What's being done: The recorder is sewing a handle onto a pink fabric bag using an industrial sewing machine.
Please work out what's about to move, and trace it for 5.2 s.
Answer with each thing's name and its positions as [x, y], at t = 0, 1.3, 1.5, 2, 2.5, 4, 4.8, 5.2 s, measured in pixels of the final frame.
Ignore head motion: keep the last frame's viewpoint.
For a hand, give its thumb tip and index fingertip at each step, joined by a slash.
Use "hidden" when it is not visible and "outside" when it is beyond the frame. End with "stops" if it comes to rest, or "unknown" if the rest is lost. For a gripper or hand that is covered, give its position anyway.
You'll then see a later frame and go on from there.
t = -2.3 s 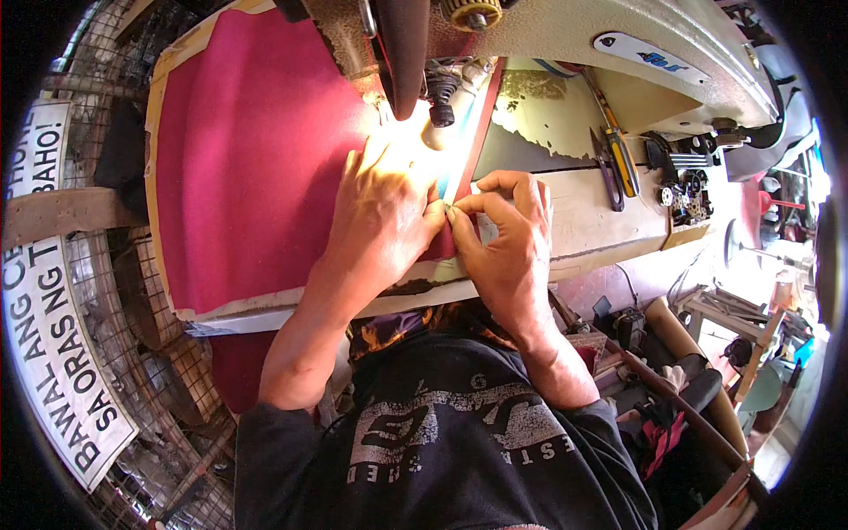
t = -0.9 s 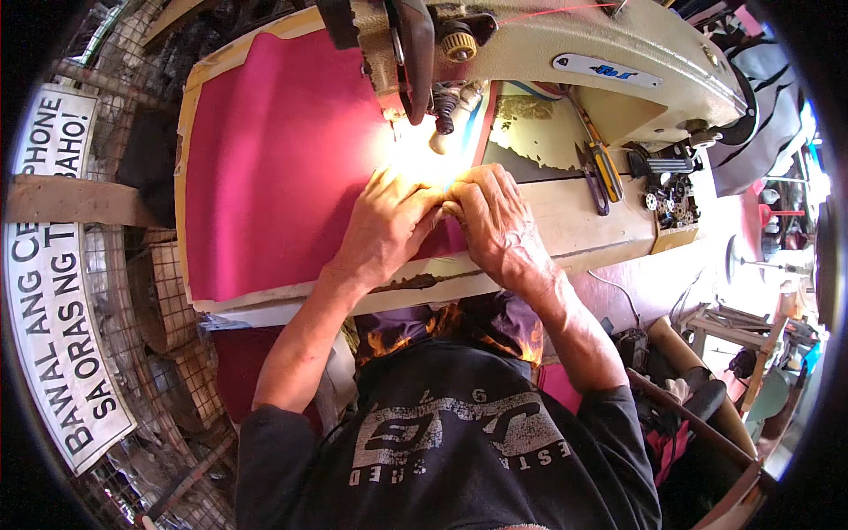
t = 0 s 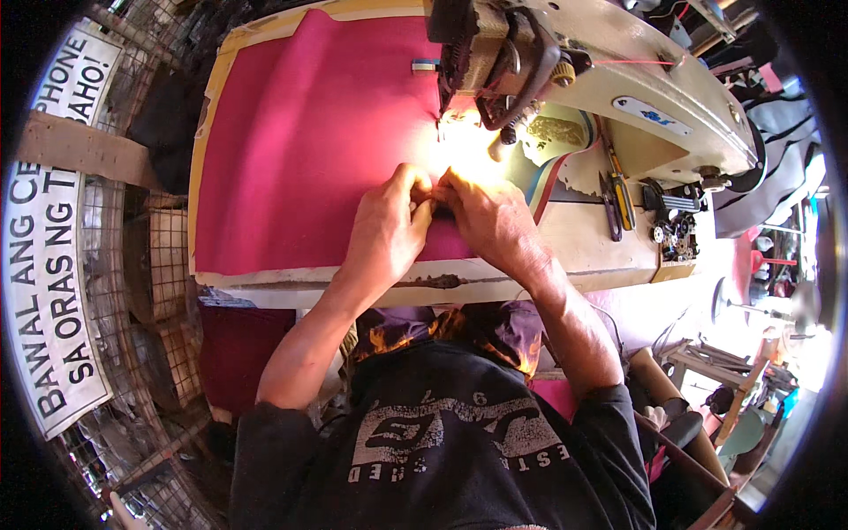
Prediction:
pink fabric bag panel: [338, 152] [338, 152] [338, 152] [338, 152] [338, 152] [352, 136] [351, 129] [354, 117]
striped webbing handle: [563, 156] [583, 141] [581, 139] [580, 140] [579, 140] [578, 159] [575, 155] [580, 147]
left hand: [429, 206]/[423, 189] [395, 181]/[423, 166] [392, 170]/[424, 161] [394, 166]/[426, 156] [388, 168]/[425, 159] [396, 174]/[432, 156] [411, 202]/[430, 158] [413, 188]/[429, 147]
right hand: [443, 197]/[453, 190] [478, 154]/[471, 148] [482, 147]/[482, 136] [487, 151]/[484, 133] [488, 151]/[483, 135] [471, 158]/[461, 141] [478, 184]/[454, 160] [480, 165]/[458, 146]

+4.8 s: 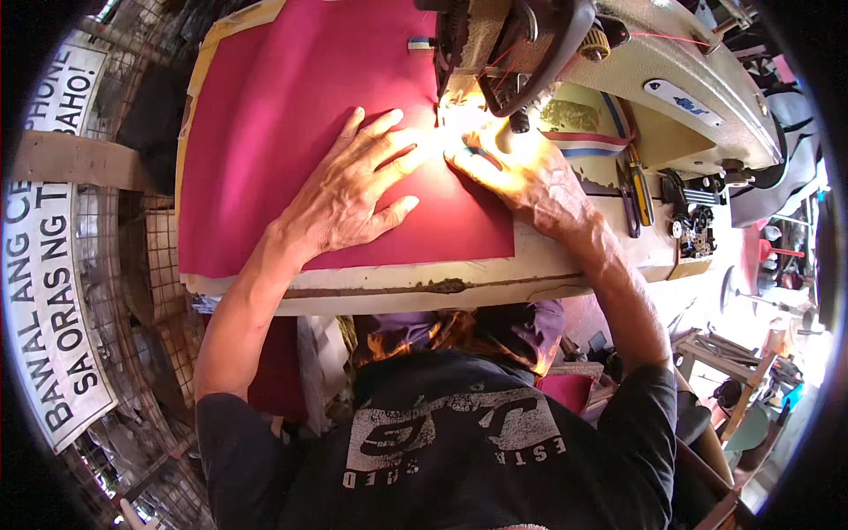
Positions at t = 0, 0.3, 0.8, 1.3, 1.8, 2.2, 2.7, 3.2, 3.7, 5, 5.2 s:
pink fabric bag panel: [334, 119] [339, 105] [338, 110] [341, 107] [342, 104] [344, 104] [333, 97] [319, 103] [321, 95] [408, 224] [404, 216]
striped webbing handle: [592, 143] [597, 134] [596, 134] [598, 134] [599, 134] [598, 132] [601, 123] [595, 120] [590, 125] outside outside
right hand: [484, 175]/[456, 149] [486, 154]/[460, 133] [483, 158]/[461, 137] [481, 161]/[469, 140] [484, 162]/[469, 142] [485, 161]/[470, 140] [489, 159]/[483, 145] unknown

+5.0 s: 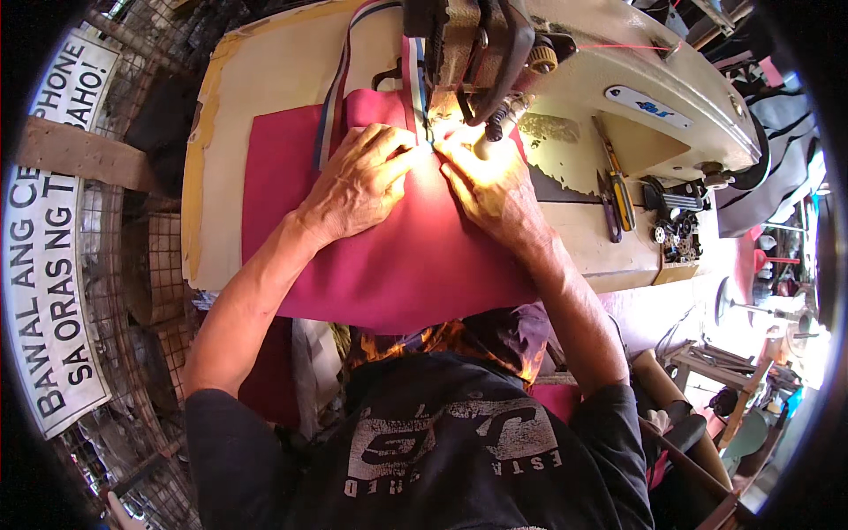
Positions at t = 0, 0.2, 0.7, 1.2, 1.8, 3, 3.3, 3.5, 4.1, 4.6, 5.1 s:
pink fabric bag panel: [398, 225] [395, 222] [395, 219] [394, 220] [393, 217] [389, 205] [387, 205] [389, 203] [385, 204] stops
striped webbing handle: [364, 13] [367, 15] [367, 14] [365, 16] [365, 28] outside [378, 2] [377, 1] [363, 15] [355, 38] [358, 22]
left hand: [398, 173]/[423, 152] [406, 159]/[417, 151] [411, 160]/[416, 151] [411, 164]/[422, 151] [409, 169]/[421, 149] [417, 156]/[425, 140] [417, 153]/[426, 141] [416, 149]/[423, 138] [415, 147]/[426, 129] stops
right hand: [452, 169]/[444, 150] [455, 166]/[449, 142] [463, 171]/[448, 150] [461, 180]/[439, 155] [457, 181]/[440, 157] [749, 99]/[747, 95] [746, 96]/[747, 89] [747, 102]/[740, 83] [788, 160]/[786, 145] [769, 153]/[767, 120] [726, 243]/[729, 233]

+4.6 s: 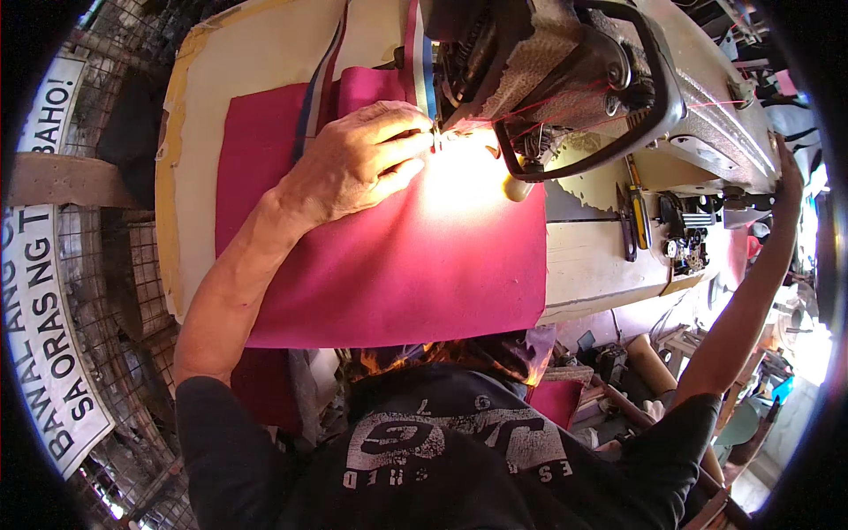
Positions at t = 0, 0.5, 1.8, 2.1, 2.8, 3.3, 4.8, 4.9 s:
pink fabric bag panel: [387, 232] [384, 233] [489, 237] [483, 238] [506, 254] [498, 244] [495, 223] [493, 223]
striped webbing handle: [342, 26] [346, 7] [193, 202] [192, 203] [195, 233] [195, 226] [193, 204] [192, 202]
left hand: [421, 161]/[427, 143] [419, 156]/[432, 140] [410, 175]/[418, 158] [403, 178]/[424, 158] [418, 202]/[429, 164] [418, 206]/[427, 163] [419, 185]/[429, 137] [418, 186]/[426, 130]
right hand: [780, 165]/[781, 133] [735, 259]/[736, 246] [606, 169]/[610, 164] [578, 176]/[597, 163] [478, 202]/[447, 164] [479, 202]/[450, 167] [751, 212]/[766, 202] [754, 211]/[765, 203]

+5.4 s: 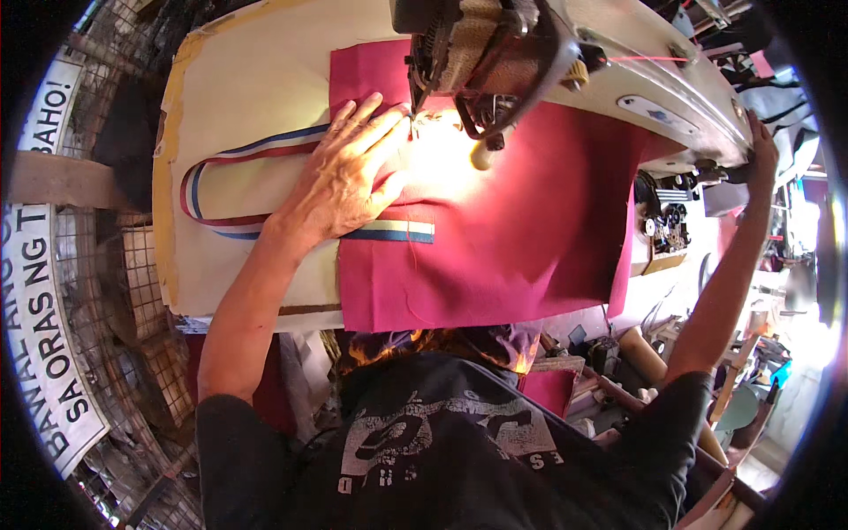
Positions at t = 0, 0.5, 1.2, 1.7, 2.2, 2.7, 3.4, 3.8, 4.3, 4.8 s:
pink fabric bag panel: [484, 212] [488, 205] [402, 106] [399, 112] [398, 112] [396, 101] [397, 89] stops
striped webbing handle: [191, 192] [191, 187] [489, 324] [469, 325] [471, 323] [476, 325] [465, 329] stops
sewing machine handwheel: [747, 159] [750, 158] [750, 158] [750, 158] [750, 158] [750, 158] [740, 141] [752, 149] [761, 154] [753, 160]
left hand: [400, 169]/[408, 128] [375, 90]/[405, 60] [384, 208]/[348, 150] [403, 178]/[409, 140] [402, 191]/[409, 163] [395, 177]/[404, 152] [404, 169]/[404, 122] stops
right hand: [751, 117]/[749, 108] [620, 296]/[642, 268] [518, 129]/[509, 113] [454, 183]/[451, 160] [446, 193]/[451, 167] [441, 184]/[452, 162] [740, 80]/[739, 80] [745, 113]/[743, 106] [773, 131]/[772, 110] [752, 146]/[759, 128]

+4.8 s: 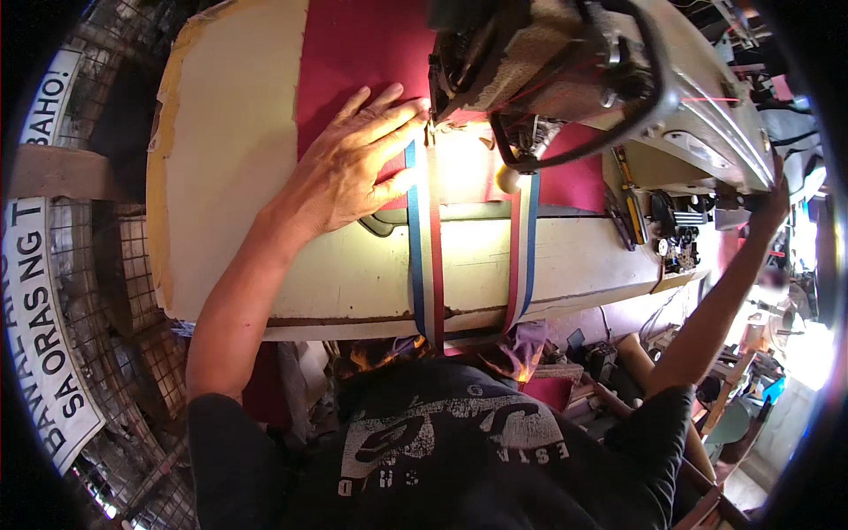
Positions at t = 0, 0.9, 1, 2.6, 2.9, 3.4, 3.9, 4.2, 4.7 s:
pink fabric bag panel: [417, 90] [319, 158] [320, 156] [331, 132] [332, 123] [331, 122] [323, 122] [321, 125] [316, 127]
striped webbing handle: [473, 344] [602, 186] [601, 183] [604, 172] stops
sewing machine handwheel: [768, 185] [778, 208] [778, 208] [764, 173] [765, 174] [766, 175] [769, 190] stops
left hand: [410, 172]/[420, 119] [410, 197]/[410, 149] [410, 193]/[416, 144] [400, 175]/[419, 136] [403, 176]/[419, 137] [403, 175]/[417, 133] [400, 170]/[412, 121] [404, 171]/[416, 126] [405, 177]/[421, 132]
right hand: [768, 170]/[777, 153] [458, 199]/[459, 167] [447, 198]/[449, 162] [761, 113]/[757, 98] [761, 104]/[757, 103] [762, 122]/[761, 105] [762, 197]/[772, 187] [655, 224]/[678, 207] [661, 222]/[695, 209]

